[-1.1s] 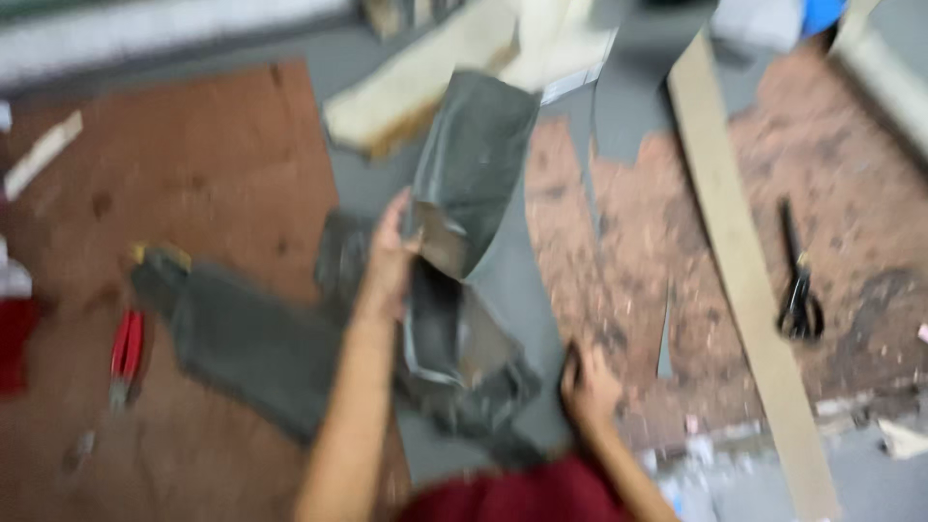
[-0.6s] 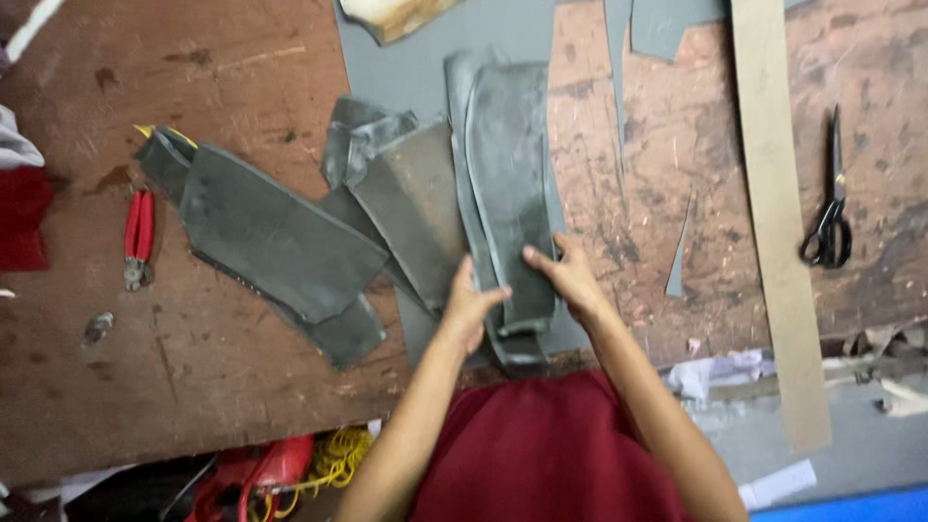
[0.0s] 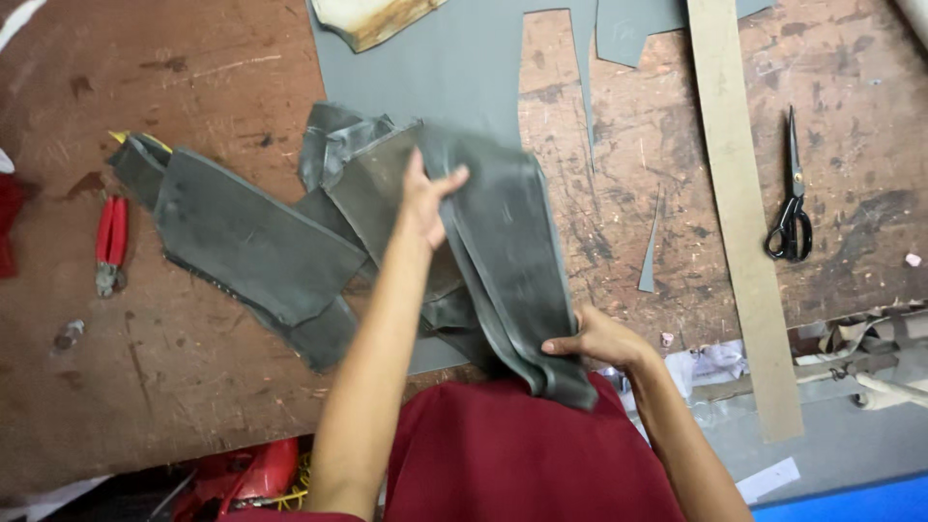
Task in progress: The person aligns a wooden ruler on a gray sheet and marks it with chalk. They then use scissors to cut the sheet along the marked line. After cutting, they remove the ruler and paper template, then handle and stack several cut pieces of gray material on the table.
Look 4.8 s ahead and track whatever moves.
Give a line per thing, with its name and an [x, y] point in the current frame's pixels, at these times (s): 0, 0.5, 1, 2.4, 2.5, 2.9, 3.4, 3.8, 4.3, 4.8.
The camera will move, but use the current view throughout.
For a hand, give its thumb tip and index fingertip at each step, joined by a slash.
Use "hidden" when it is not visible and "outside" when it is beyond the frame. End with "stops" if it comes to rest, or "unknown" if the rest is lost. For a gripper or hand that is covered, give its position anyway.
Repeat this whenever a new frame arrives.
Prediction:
stack of dark gray leather pieces: [486, 254] [409, 247] [433, 237] [331, 182] [259, 142] outside [64, 30] [103, 30] stops
left hand: [462, 171]/[433, 137] [335, 252]/[309, 239] [458, 269]/[414, 258] [332, 166]/[309, 128] [267, 116]/[235, 72] outside [176, 67]/[167, 83] [210, 82]/[195, 74] [265, 128]/[257, 113] [267, 146]/[243, 121]
right hand: [546, 352]/[538, 334] [507, 267]/[518, 247] [509, 281]/[519, 268] [462, 278]/[463, 251] [451, 285]/[449, 261] [457, 279]/[455, 259] [466, 284]/[465, 262] stops

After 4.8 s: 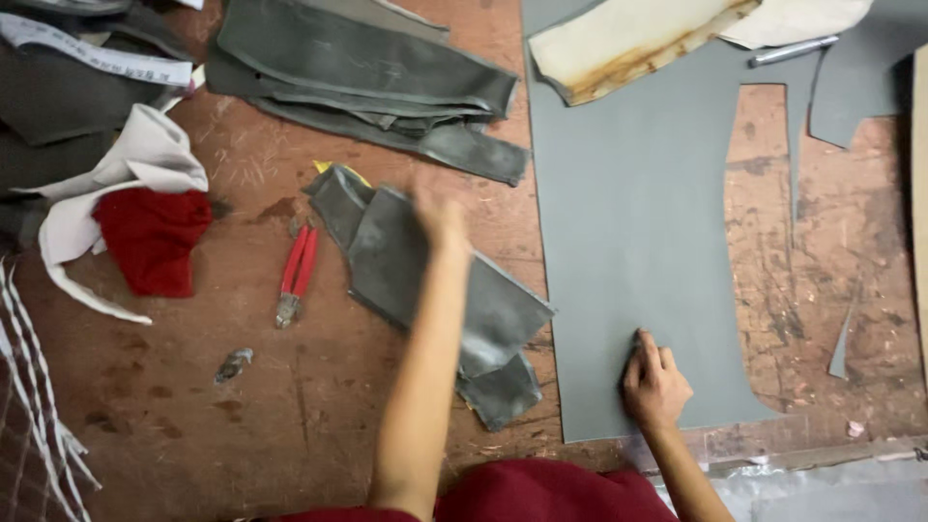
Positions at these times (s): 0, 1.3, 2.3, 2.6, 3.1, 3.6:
dark gray leather piece with tab: hidden [438, 148] [438, 148] [438, 148] [428, 146] [421, 264]
curved dark gray leather piece: hidden [497, 266] [471, 306] [460, 289] [468, 290] [541, 344]
left hand: [455, 185]/[429, 156] [578, 376]/[603, 356] [385, 273]/[368, 254] [366, 292]/[323, 273] [422, 298]/[376, 285] [393, 311]/[368, 298]
right hand: [640, 350]/[642, 329] [633, 347]/[644, 337] [568, 361]/[576, 341] [529, 286]/[533, 258] [533, 181]/[538, 165] [523, 373]/[492, 344]

